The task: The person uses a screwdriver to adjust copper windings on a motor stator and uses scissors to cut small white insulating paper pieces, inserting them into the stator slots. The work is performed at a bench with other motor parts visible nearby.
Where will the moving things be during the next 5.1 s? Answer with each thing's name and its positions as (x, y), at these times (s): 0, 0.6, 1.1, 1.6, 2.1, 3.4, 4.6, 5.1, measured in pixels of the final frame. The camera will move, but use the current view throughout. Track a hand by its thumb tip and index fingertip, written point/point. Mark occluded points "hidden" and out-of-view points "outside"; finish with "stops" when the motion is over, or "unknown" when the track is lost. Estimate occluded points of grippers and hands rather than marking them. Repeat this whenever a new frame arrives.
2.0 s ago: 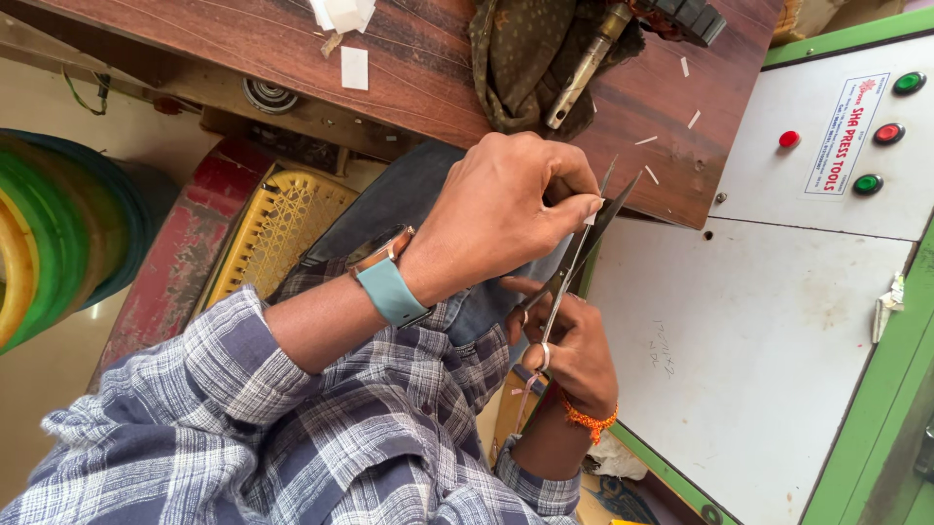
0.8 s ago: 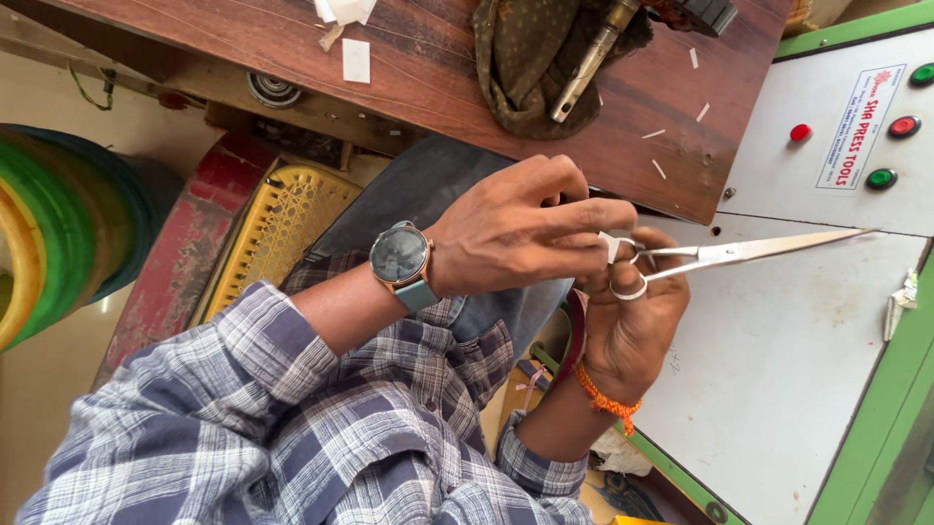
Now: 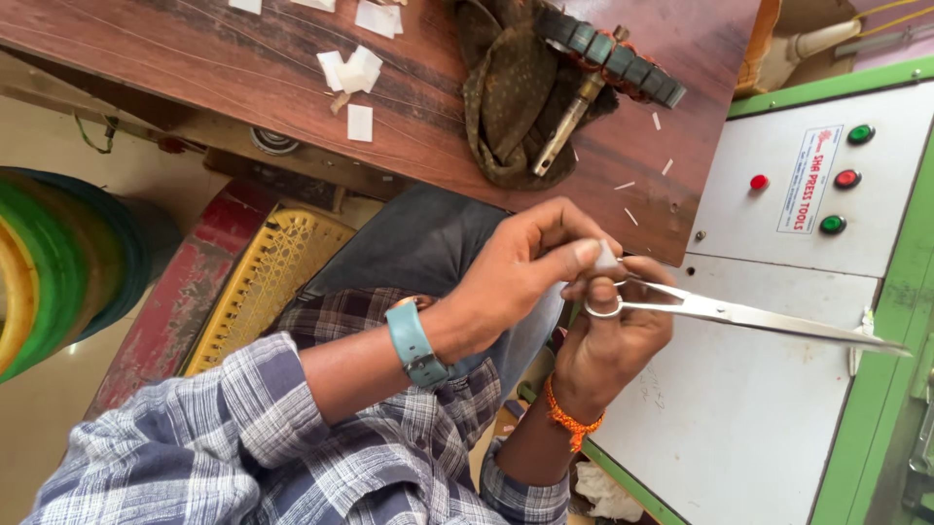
steel scissors: (715, 309) (571, 307) (571, 312) (569, 317) (668, 208) (663, 174) stops
small white insulating paper piece: (604, 258) (579, 272) (578, 292) (580, 286) (567, 271) (605, 260) (624, 279) hidden
left hand: (600, 251)/(608, 249) (584, 254)/(581, 250) (584, 274)/(578, 271) (584, 265)/(580, 263) (557, 263)/(559, 263) (598, 262)/(586, 254) (628, 307)/(625, 289) (688, 350)/(675, 326)
right hand: (600, 280)/(628, 260) (530, 403)/(508, 327) (525, 422)/(505, 345) (510, 396)/(513, 341) (643, 257)/(664, 243) (604, 257)/(623, 258) (638, 281)/(653, 283) (687, 320)/(710, 322)

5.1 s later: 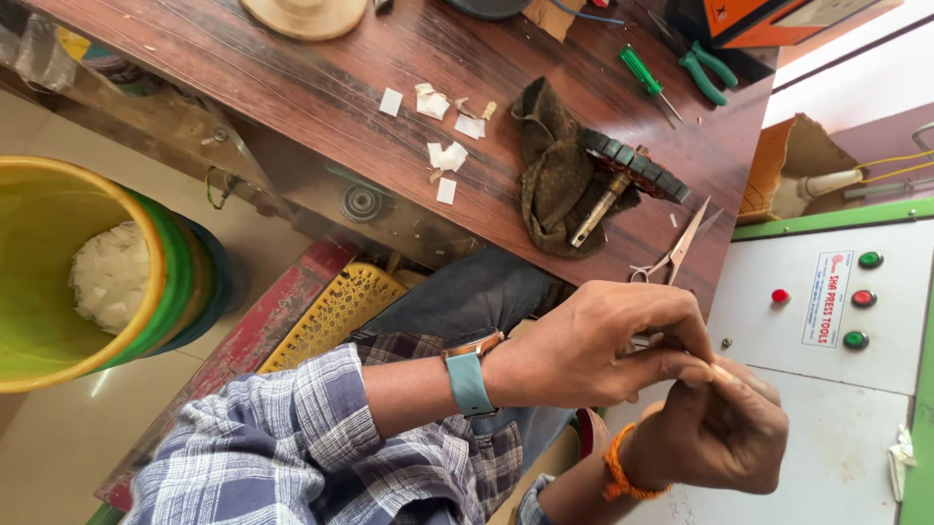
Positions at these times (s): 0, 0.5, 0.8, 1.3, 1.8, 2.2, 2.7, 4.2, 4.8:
steel scissors: (676, 255) (676, 255) (676, 255) (676, 255) (676, 255) (675, 267) (693, 358) (599, 292) (599, 292)
small white insulating paper piece: hidden hidden hidden hidden (602, 357) (599, 359) (615, 325) hidden hidden
left hand: (696, 376)/(685, 357) (677, 376)/(707, 355) (705, 370)/(701, 350) (643, 406)/(702, 426) (603, 364)/(624, 336) (591, 352)/(599, 348) (611, 320)/(617, 321) (679, 228)/(679, 265) (531, 238)/(524, 247)
right hand: (700, 368)/(723, 379) (705, 363)/(701, 360) (719, 359)/(710, 366) (681, 396)/(666, 375) (664, 336)/(664, 319) (668, 312)/(672, 317) (633, 386)/(650, 356) (600, 352)/(595, 349) (532, 279)/(527, 277)

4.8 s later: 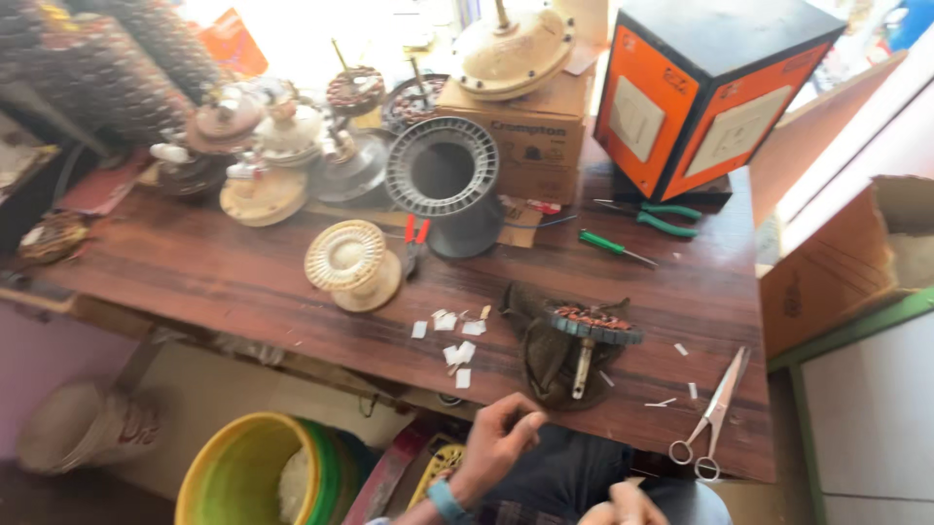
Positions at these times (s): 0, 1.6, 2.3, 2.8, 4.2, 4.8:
small white insulating paper piece: hidden (497, 474) (579, 365) (571, 403) (618, 389) (595, 382)
right hand: (592, 446)/(589, 445) (502, 491)/(498, 486) (602, 395)/(578, 395) (585, 405)/(577, 394) (634, 394)/(626, 385) (606, 386)/(611, 378)

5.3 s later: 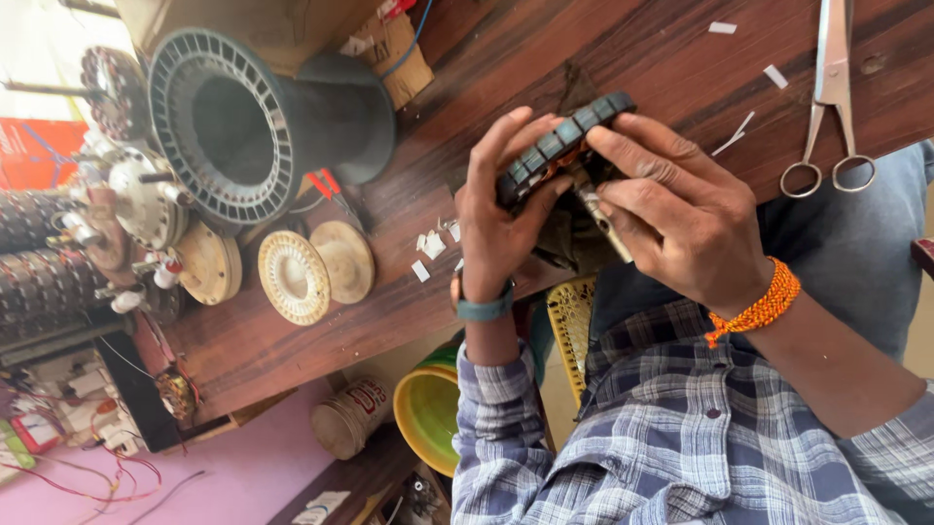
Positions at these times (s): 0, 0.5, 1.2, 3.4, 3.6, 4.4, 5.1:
small white insulating paper piece: (591, 197) (592, 199) (577, 177) hidden (636, 100) stops
copper-wound motor stator with shaft: (562, 146) (565, 156) (575, 140) (568, 191) (564, 188) (554, 194) (551, 198)
green-handled screwdriver: outside outside hidden hidden hidden (626, 213) (611, 213)
left hand: (572, 173)/(523, 107) (574, 183)/(550, 119) (563, 163)/(564, 114) (564, 213)/(555, 177) (565, 205)/(551, 171) (554, 210)/(537, 180) (550, 216)/(533, 187)
right hand: (599, 199)/(606, 191) (598, 201)/(606, 191) (581, 176)/(594, 166) unknown

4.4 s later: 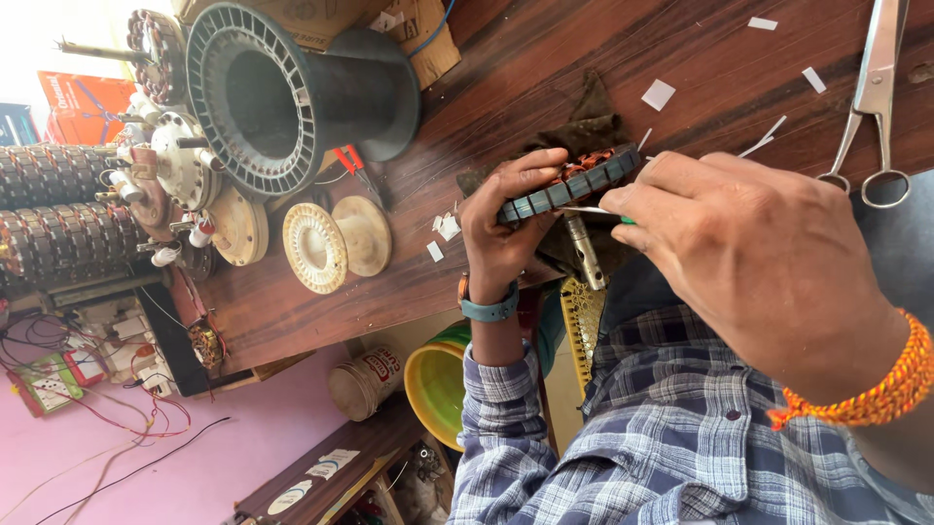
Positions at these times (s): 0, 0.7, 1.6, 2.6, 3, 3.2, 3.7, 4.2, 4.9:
copper-wound motor stator with shaft: (571, 185) (564, 189) (600, 149) (573, 188) (572, 186) (580, 185) (587, 200) (583, 201) (587, 169)
green-handled screwdriver: (623, 217) (620, 214) (623, 181) (720, 133) (606, 213) (636, 218) (655, 221) (640, 237) (700, 211)
left hand: (567, 202)/(551, 171) (562, 207)/(547, 177) (601, 172)/(594, 133) (569, 203)/(551, 173) (569, 199)/(552, 168) (579, 200)/(561, 168) (578, 215)/(574, 190) (574, 216)/(576, 186) (586, 188)/(579, 148)
right hand: (623, 243)/(620, 207) (615, 236)/(610, 204) (656, 223)/(661, 185) (683, 140)/(686, 121) (623, 249)/(623, 212) (625, 245)/(628, 210) (626, 244)/(633, 206) (616, 256)/(642, 236) (678, 235)/(677, 169)

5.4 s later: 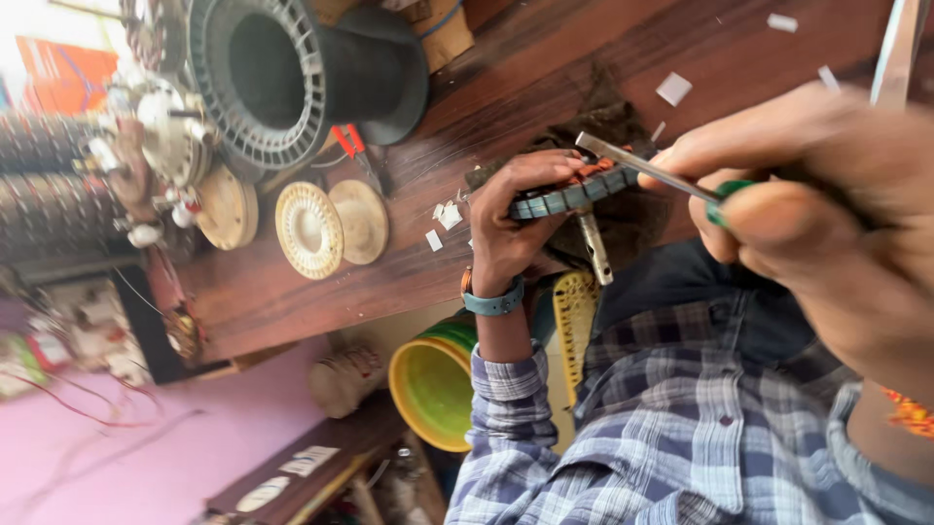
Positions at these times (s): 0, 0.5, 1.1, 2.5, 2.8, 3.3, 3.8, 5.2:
copper-wound motor stator with shaft: (579, 187) (591, 191) (597, 163) (604, 167) (604, 167) (604, 167) (604, 167) (599, 158)
green-handled screwdriver: (712, 198) (831, 122) hidden (741, 32) (741, 32) (741, 32) (741, 32) outside
left hand: (580, 204)/(564, 171) (577, 205)/(572, 179) (573, 185)/(584, 151) (890, 412)/(910, 397) (786, 378)/(792, 353) (631, 326)/(736, 379) (871, 238)/outside (615, 179)/(591, 153)
right hand: (696, 229)/(669, 172) (794, 167)/(768, 121) (909, 130)/(873, 130) outside outside outside unknown

